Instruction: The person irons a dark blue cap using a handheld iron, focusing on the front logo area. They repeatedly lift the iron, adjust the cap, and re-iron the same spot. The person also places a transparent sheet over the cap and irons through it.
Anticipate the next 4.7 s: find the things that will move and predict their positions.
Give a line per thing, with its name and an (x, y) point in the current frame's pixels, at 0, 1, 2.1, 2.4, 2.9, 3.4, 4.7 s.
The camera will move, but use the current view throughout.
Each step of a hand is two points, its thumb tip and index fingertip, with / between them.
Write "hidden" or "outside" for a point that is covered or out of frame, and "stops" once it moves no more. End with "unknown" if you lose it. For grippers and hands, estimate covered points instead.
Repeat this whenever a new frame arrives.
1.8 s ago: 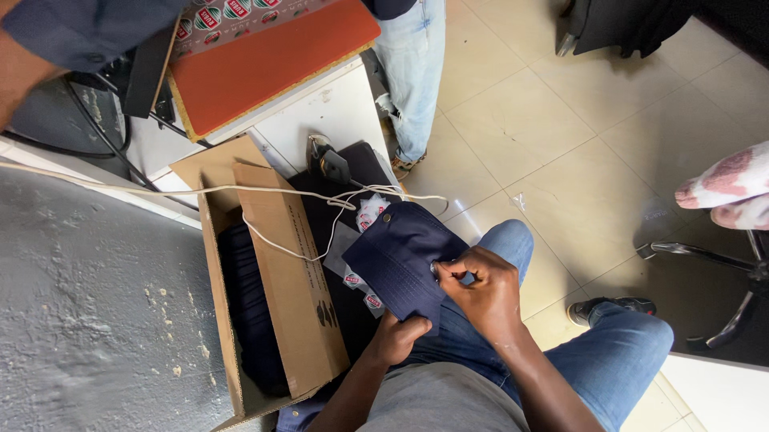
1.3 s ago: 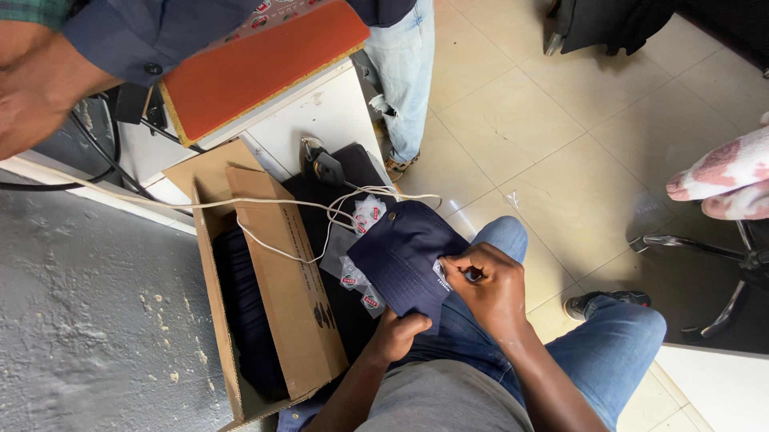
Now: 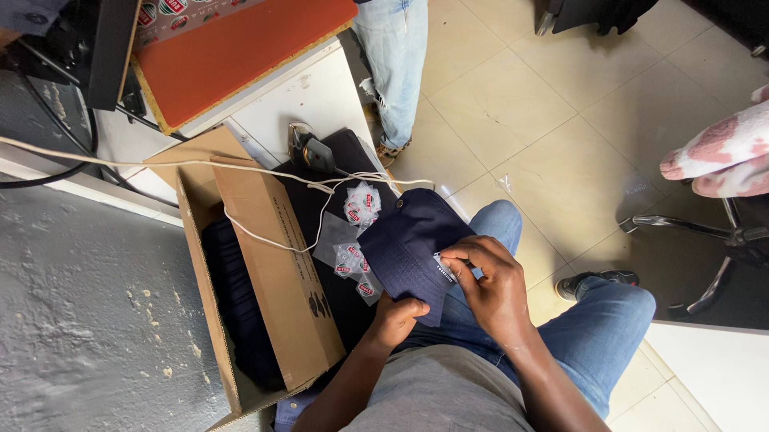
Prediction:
dark blue cap: (412, 248) (415, 249) (423, 245) (422, 242) (421, 241) (424, 250) (369, 271)
left hand: (419, 307)/(418, 277) (417, 317)/(419, 285) (422, 289)/(418, 268) (417, 289)/(414, 264) (416, 292)/(414, 268) (425, 280)/(427, 264) (380, 296)/(378, 303)
right hand: (443, 258)/(442, 256) (449, 258)/(454, 260) (456, 253)/(465, 259) (456, 252)/(462, 261) (451, 250)/(459, 262) (449, 259)/(457, 257) (304, 144)/(310, 138)

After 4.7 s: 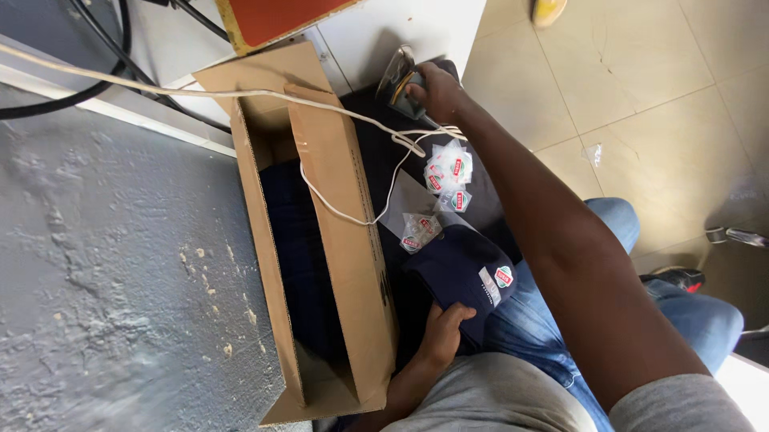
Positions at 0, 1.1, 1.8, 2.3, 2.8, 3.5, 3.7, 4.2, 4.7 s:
dark blue cap: (463, 274) (462, 276) (463, 277) (463, 277) (453, 272) (433, 266) (433, 269) (429, 253) (447, 262)
handheld electric iron: (405, 86) (404, 88) (405, 84) (404, 85) (411, 86) (661, 68) outside outside outside
left hand: (471, 307)/(469, 315) (467, 313)/(467, 305) (471, 325)/(475, 321) (466, 315)/(463, 305) (453, 318)/(451, 314) (435, 323)/(413, 273) (445, 330)/(425, 273) (455, 314)/(426, 277) (466, 332)/(426, 273)
right hand: (406, 85)/(412, 75) (404, 90)/(415, 76) (403, 88)/(421, 89) (399, 90)/(416, 90) (407, 106)/(417, 89) (625, 65)/(640, 57) (678, 224)/(735, 198) (592, 399)/(627, 363) (599, 404)/(643, 369)

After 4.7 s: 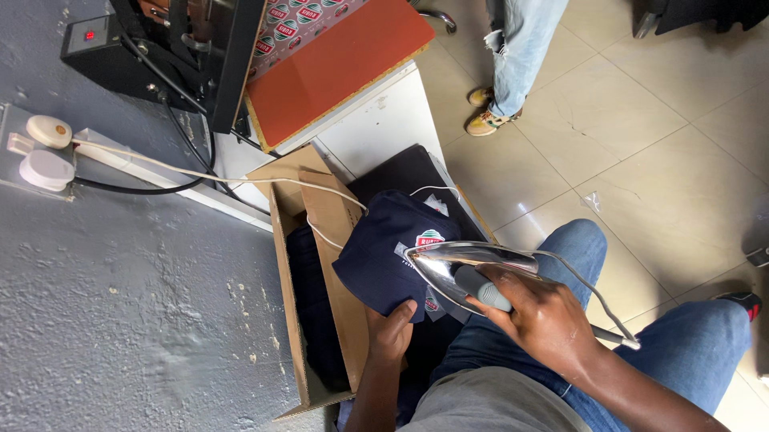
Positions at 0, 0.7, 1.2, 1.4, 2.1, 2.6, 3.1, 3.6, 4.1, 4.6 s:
dark blue cap: (390, 252) (403, 243) (399, 236) (398, 236) (407, 235) (410, 233) (418, 231) (421, 236) (426, 236) (436, 234)
handheld electric iron: (478, 278) (485, 284) (484, 287) (483, 288) (491, 286) (496, 284) (513, 282) (511, 282) (513, 283) (519, 282)
left hand: (412, 304)/(380, 266) (412, 294)/(389, 250) (419, 292)/(394, 252) (417, 293)/(391, 254) (420, 290)/(399, 251) (422, 288)/(404, 252) (414, 278)/(405, 232) (431, 286)/(416, 245) (435, 286)/(426, 246) (453, 292)/(440, 245)
right hand: (473, 307)/(484, 266) (479, 309)/(496, 269) (479, 312)/(496, 276) (478, 310)/(494, 274) (483, 307)/(498, 268) (487, 303)/(504, 268) (510, 301)/(531, 270) (501, 300)/(523, 267) (505, 300)/(525, 267) (509, 295)/(529, 266)

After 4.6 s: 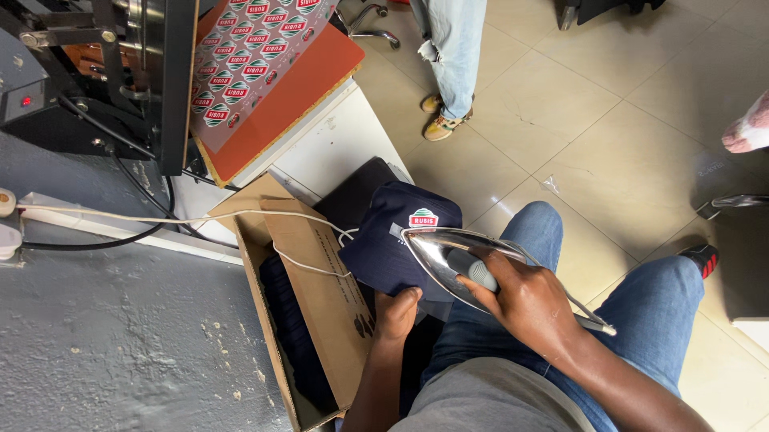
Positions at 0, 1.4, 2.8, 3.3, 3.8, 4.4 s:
left hand: (419, 291)/(401, 248) (413, 279)/(400, 247) (415, 283)/(399, 246) (412, 283)/(397, 246) (400, 274)/(397, 236) (398, 281)/(398, 241)
right hand: (463, 283)/(477, 252) (474, 283)/(486, 248) (470, 291)/(487, 258) (468, 291)/(492, 266) (477, 288)/(490, 254) (470, 294)/(493, 265)

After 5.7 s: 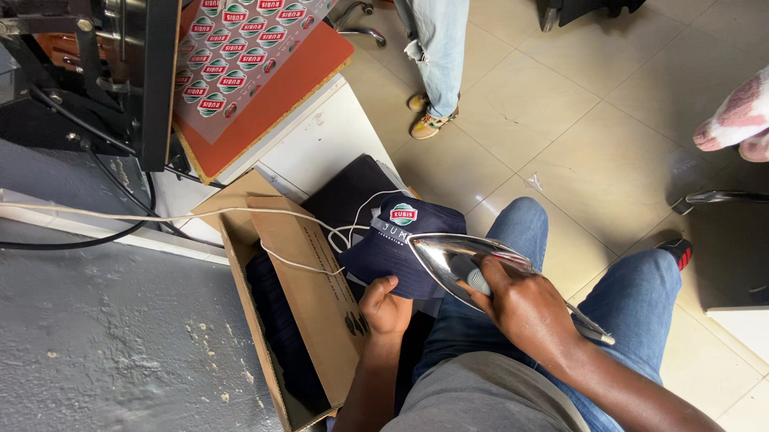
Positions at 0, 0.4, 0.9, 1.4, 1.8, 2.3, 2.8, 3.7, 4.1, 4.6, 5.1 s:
dark blue cap: (398, 244) (393, 237) (332, 259) (323, 297) (350, 313) (351, 294) (393, 260) (427, 248) (436, 244) stops
handheld electric iron: (473, 270) (473, 271) (455, 211) (344, 175) (322, 184) (320, 178) (327, 183) stops
left hand: (392, 281)/(393, 247) (392, 279)/(390, 243) (334, 297)/(316, 267) (361, 335)/(350, 349) (363, 343)/(357, 344) (382, 333)/(379, 343) (399, 310)/(399, 310) (461, 309)/(450, 317) (467, 304)/(444, 315) (464, 305)/(443, 311) (467, 305)/(452, 323)
right hand: (462, 291)/(484, 264) (466, 288)/(483, 257) (459, 207)/(483, 217) (352, 181)/(355, 185) (332, 191)/(336, 190) (328, 172)/(343, 167) (401, 245)/(407, 240) (461, 261)/(472, 266) (474, 258)/(481, 262) stops

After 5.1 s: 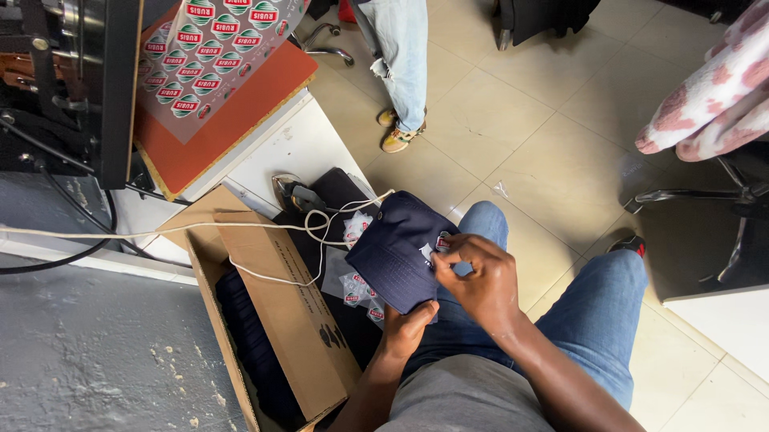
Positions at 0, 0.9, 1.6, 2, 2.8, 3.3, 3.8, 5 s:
dark blue cap: (400, 250) (413, 254) (415, 257) (416, 259) (430, 276) (434, 281) (417, 265) (399, 246)
left hand: (433, 304)/(420, 322) (433, 308)/(419, 284) (440, 308)/(423, 264) (438, 304)/(421, 262) (426, 305)/(420, 263) (422, 303)/(419, 265) (423, 299)/(415, 259) (419, 295)/(414, 268)
right hand: (433, 254)/(439, 259) (442, 250)/(439, 248) (445, 251)/(442, 250) (444, 251)/(441, 250) (448, 264)/(438, 251) (447, 264)/(444, 268) (444, 261)/(444, 243) (433, 249)/(439, 255)

